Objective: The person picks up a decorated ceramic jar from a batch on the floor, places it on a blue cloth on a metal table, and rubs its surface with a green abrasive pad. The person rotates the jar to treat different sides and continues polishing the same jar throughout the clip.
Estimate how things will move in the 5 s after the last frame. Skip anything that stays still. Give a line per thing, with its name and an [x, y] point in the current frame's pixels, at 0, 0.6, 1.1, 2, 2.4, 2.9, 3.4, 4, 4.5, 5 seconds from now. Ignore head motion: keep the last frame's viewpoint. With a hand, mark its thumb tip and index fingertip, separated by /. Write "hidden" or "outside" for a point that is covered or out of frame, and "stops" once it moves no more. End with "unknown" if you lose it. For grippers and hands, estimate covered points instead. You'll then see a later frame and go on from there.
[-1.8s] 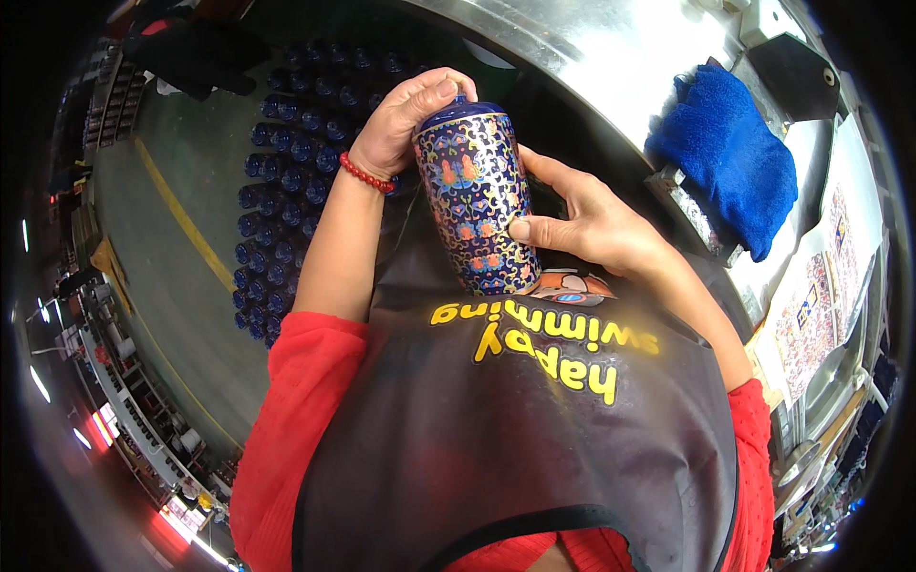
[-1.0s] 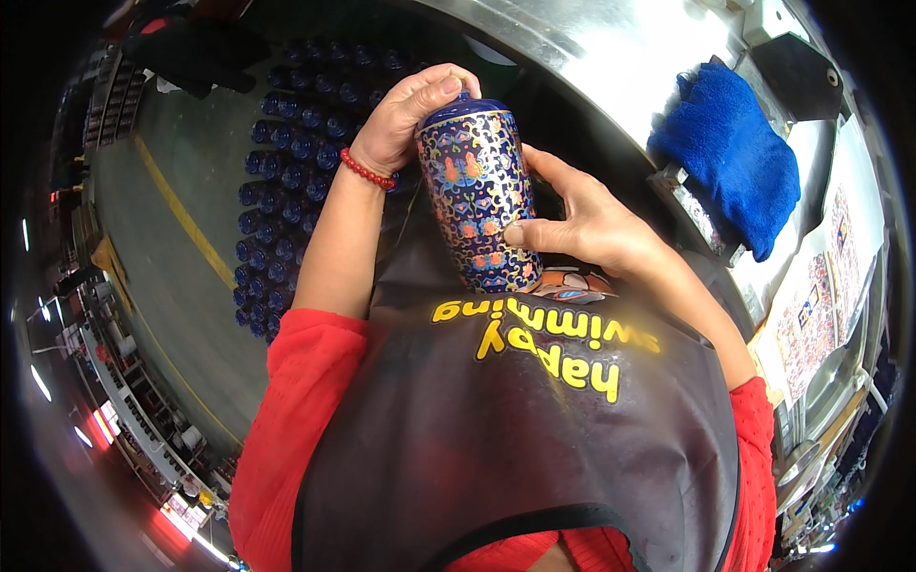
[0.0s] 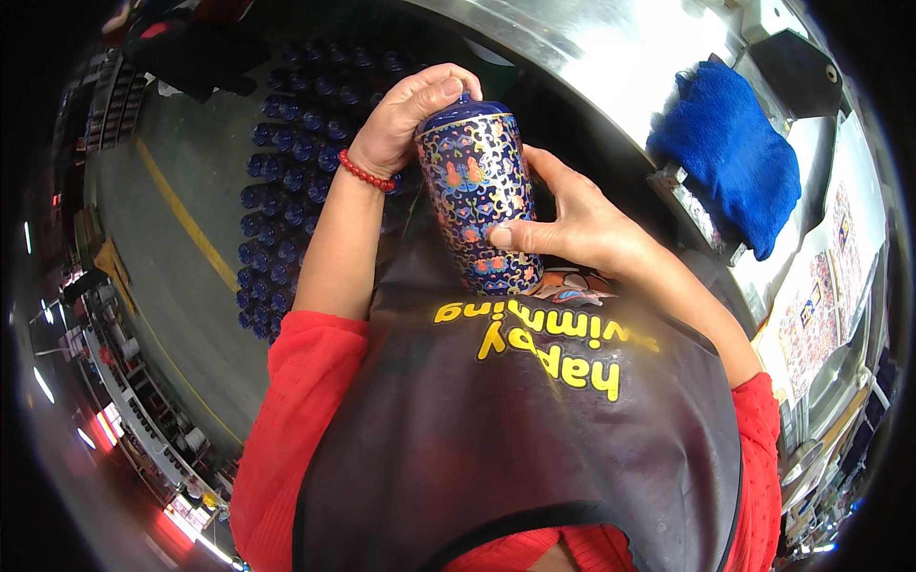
decorated dark blue ceramic jar: [481, 196] [482, 195] [484, 197] [479, 198] [479, 198] [480, 188] [665, 102] [774, 122] [791, 118] [790, 114]
left hand: [455, 83]/[477, 98] [461, 79]/[480, 95] [463, 82]/[479, 100] [456, 85]/[473, 102] [456, 85]/[475, 102] [444, 83]/[466, 98] outside unknown
right hand: [492, 237]/[508, 152] [493, 235]/[509, 145] [495, 231]/[515, 145] [500, 233]/[513, 146] [489, 236]/[497, 155] [552, 277]/[544, 174] [662, 247]/[745, 201] [738, 212]/[812, 190] [740, 202]/[807, 181] [741, 202]/[808, 176]

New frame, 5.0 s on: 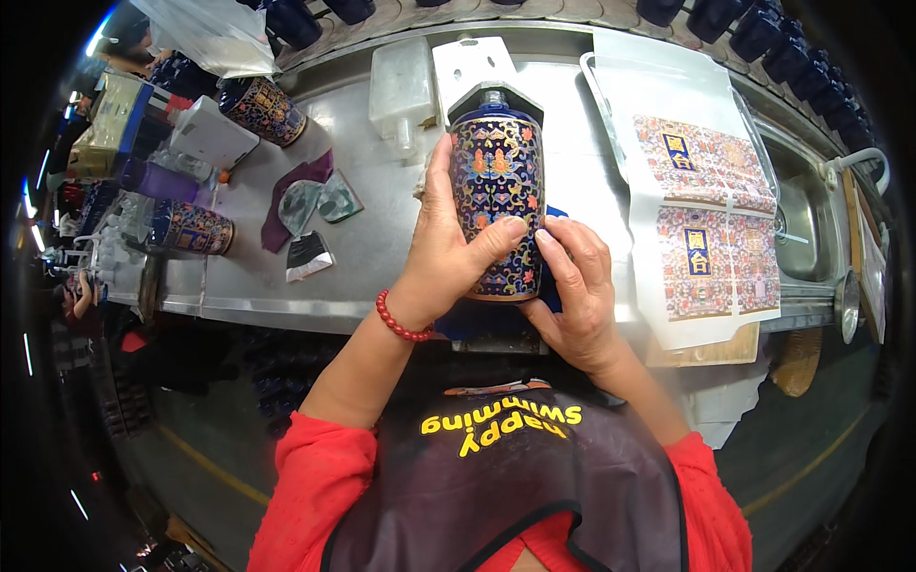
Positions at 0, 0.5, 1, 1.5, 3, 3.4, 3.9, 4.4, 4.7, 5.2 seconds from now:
left hand: [521, 224]/[452, 141] [485, 219]/[453, 150] [490, 216]/[453, 149] [493, 221]/[454, 154] [472, 211]/[445, 148] [446, 253]/[451, 171] [461, 209]/[469, 139] [468, 198]/[477, 133] [456, 193]/[468, 130] [467, 205]/[450, 129]

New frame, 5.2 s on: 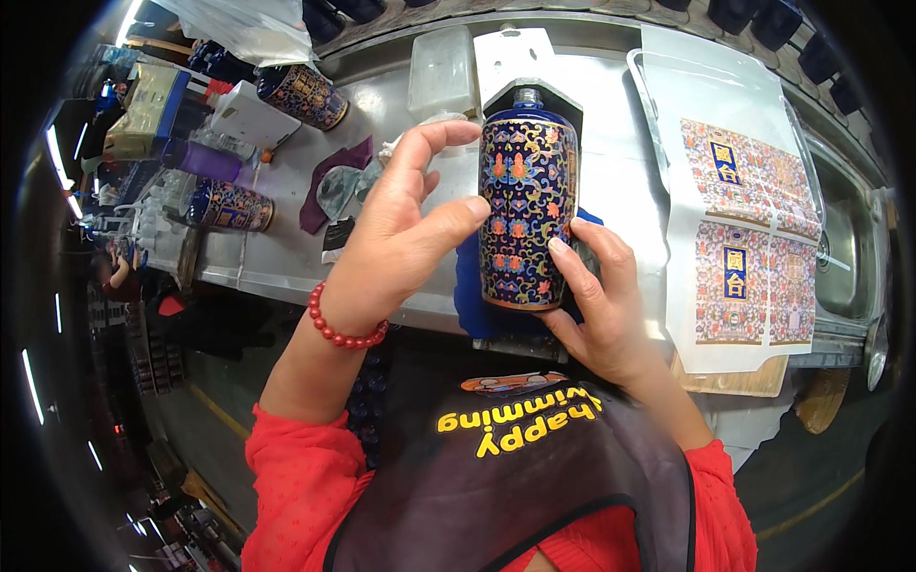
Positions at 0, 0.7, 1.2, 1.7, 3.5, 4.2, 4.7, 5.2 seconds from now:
left hand: [489, 213]/[479, 129] [503, 223]/[484, 137] [499, 224]/[482, 145] [501, 221]/[483, 143] [527, 231]/[479, 148] [532, 236]/[480, 138] [523, 224]/[481, 136] [508, 215]/[479, 143]

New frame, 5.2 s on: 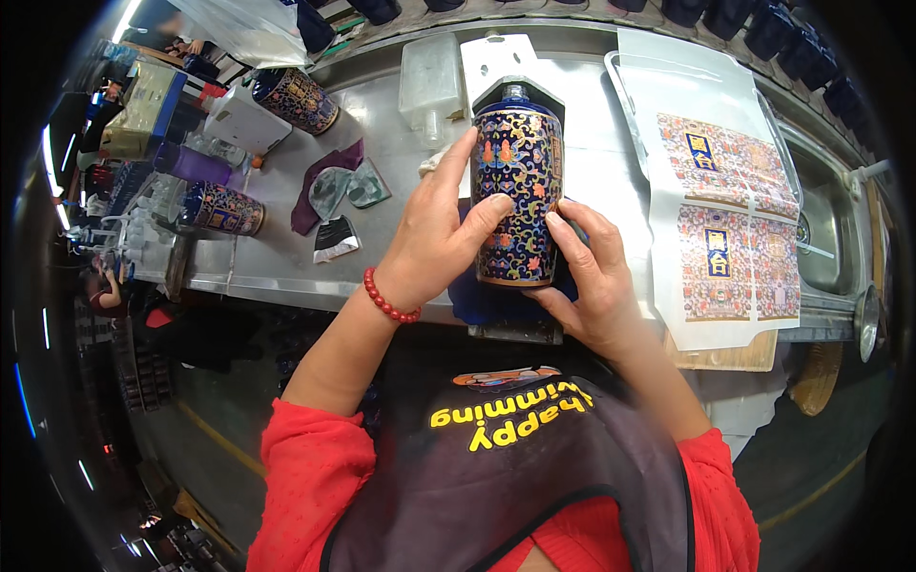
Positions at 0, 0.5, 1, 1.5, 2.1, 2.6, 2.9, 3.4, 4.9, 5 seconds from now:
left hand: [500, 200]/[470, 135] [458, 200]/[469, 142] [494, 270]/[453, 163] [516, 289]/[468, 187] [525, 291]/[465, 189] [523, 294]/[463, 193] [523, 288]/[469, 193] [525, 290]/[468, 191] [522, 291]/[473, 203] [521, 290]/[476, 204]
right hand: [536, 286]/[551, 216] [538, 296]/[560, 217] [547, 290]/[561, 221] [552, 290]/[565, 222] [549, 296]/[566, 224] [578, 267]/[588, 216] [561, 285]/[581, 221] [551, 287]/[565, 220] [539, 288]/[566, 211] [538, 289]/[567, 212]

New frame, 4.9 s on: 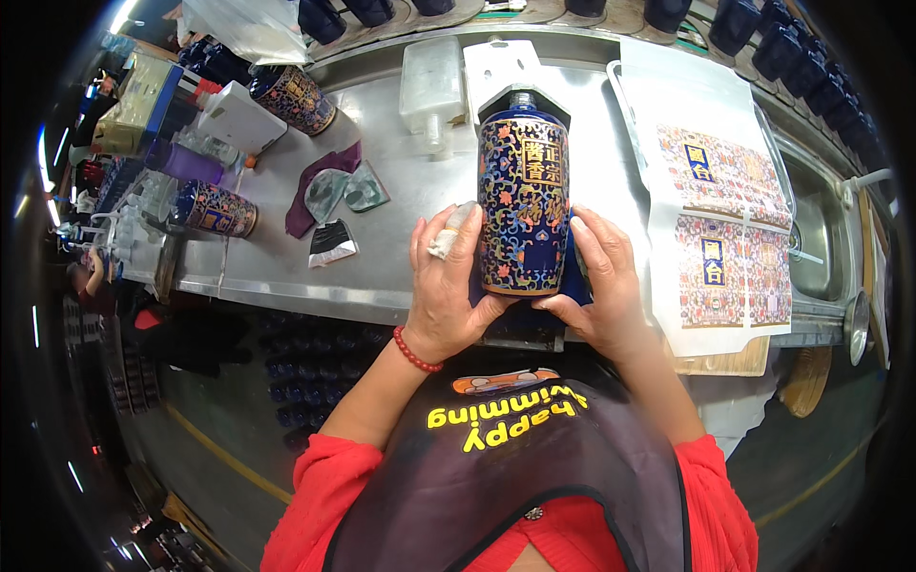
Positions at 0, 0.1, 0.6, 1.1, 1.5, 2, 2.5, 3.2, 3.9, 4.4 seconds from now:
left hand: [524, 299]/[478, 210] [523, 298]/[481, 211] [461, 241]/[451, 179] [457, 221]/[461, 190] [452, 226]/[457, 193] [441, 189]/[467, 159] unknown

